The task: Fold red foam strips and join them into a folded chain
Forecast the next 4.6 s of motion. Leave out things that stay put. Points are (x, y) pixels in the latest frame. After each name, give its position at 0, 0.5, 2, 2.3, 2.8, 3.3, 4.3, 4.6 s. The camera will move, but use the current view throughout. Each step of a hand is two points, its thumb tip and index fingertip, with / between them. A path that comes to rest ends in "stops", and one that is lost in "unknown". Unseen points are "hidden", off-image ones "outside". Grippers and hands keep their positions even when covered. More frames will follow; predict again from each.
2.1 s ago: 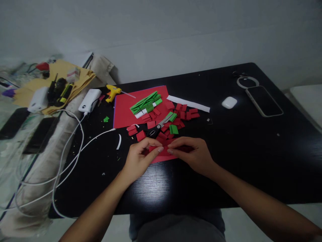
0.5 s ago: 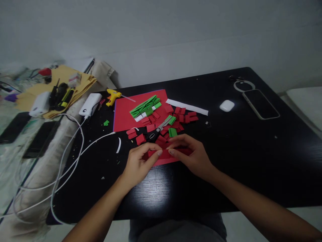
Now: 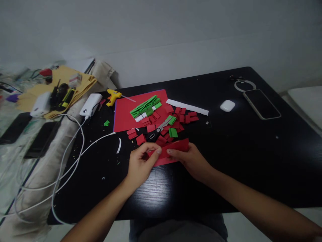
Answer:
red foam strip: (168, 149) (168, 151) (168, 154) (167, 153) (168, 152) (167, 149) (166, 161) (166, 159)
left hand: (160, 149)/(160, 150) (164, 153)/(163, 154) (164, 153)/(162, 158) (162, 152)/(160, 156) (164, 153)/(165, 153) (162, 152)/(162, 147) stops
right hand: (166, 152)/(166, 149) (166, 154)/(170, 143) (167, 158)/(167, 144) (167, 156)/(167, 143) (165, 155)/(169, 152) (167, 152)/(167, 151) (167, 157)/(166, 146) (168, 157)/(166, 153)

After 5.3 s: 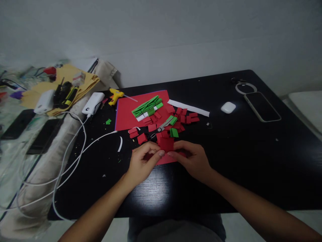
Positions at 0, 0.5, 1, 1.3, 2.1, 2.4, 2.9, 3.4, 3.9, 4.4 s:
red foam strip: (167, 146) (165, 142) (163, 145) (163, 147) (166, 147) (163, 156) (167, 159) stops
left hand: (163, 152)/(161, 154) (164, 153)/(163, 153) (161, 151)/(161, 149) (162, 150)/(156, 141) (164, 152)/(164, 143) (163, 149)/(163, 145) stops
right hand: (167, 153)/(169, 152) (168, 152)/(169, 150) (168, 152)/(170, 148) (169, 150)/(172, 141) (168, 152)/(167, 145) (168, 152)/(166, 145) (170, 151)/(167, 147) stops

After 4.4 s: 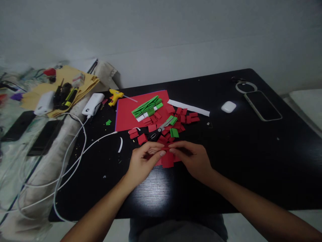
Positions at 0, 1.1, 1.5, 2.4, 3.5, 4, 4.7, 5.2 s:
red foam strip: (168, 157) (167, 159) (167, 157) (165, 150) (165, 150) (167, 150) (165, 155) (161, 152)
left hand: (164, 151)/(164, 147) (161, 150)/(165, 149) (163, 149)/(165, 150) (160, 147)/(161, 147) (166, 155)/(167, 144) (167, 160)/(165, 146) (170, 165)/(164, 141) (163, 150)/(163, 144)
right hand: (171, 150)/(168, 147) (169, 150)/(168, 148) (169, 151)/(167, 148) (167, 153)/(168, 148) (171, 149)/(168, 145) (177, 140)/(171, 141) (170, 151)/(171, 145) (168, 152)/(169, 147)

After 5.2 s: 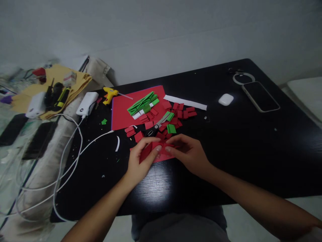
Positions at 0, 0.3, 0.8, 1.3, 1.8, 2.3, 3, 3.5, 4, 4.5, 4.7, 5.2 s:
red foam strip: (158, 149) (157, 149) (154, 152) (152, 154) (153, 153) (151, 152) (154, 151) (159, 146) (159, 145) (159, 145) (159, 145) (165, 151)
left hand: (160, 147)/(159, 141) (160, 150)/(161, 144) (161, 151)/(162, 146) (160, 151)/(163, 147) (161, 150)/(163, 145) (158, 147)/(158, 148) (160, 149)/(159, 149) (157, 146)/(156, 146) (157, 145)/(156, 146) (157, 146)/(156, 145) (161, 147)/(161, 150) (160, 151)/(161, 154)
right hand: (165, 149)/(166, 144) (164, 149)/(163, 145) (164, 149)/(164, 149) (164, 150)/(164, 149) (165, 150)/(164, 150) (166, 148)/(166, 149) (164, 154)/(164, 157) (166, 150)/(166, 153) (166, 150)/(167, 152) (166, 148)/(167, 152) (166, 148)/(167, 152) (167, 148)/(165, 143)

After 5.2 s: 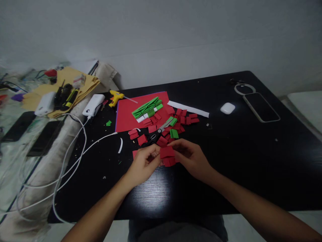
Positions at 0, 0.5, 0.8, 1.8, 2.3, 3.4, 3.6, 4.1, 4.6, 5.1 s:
red foam strip: (168, 155) (167, 160) (167, 159) (166, 158) (166, 158) (166, 149) stops
left hand: (163, 155)/(163, 159) (159, 153)/(166, 153) (161, 154)/(166, 150) (165, 153)/(165, 149) (164, 152)/(165, 148) (162, 150)/(162, 149) (164, 153)/(166, 149) (164, 153)/(166, 151) (164, 153)/(166, 151) (164, 150)/(162, 152)

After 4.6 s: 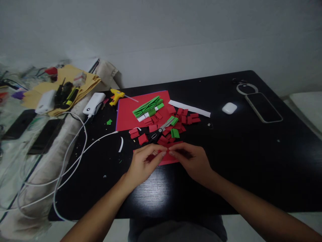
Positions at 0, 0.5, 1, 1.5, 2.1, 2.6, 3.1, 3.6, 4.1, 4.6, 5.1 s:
red foam strip: (168, 151) (168, 150) (167, 148) (169, 160) stops

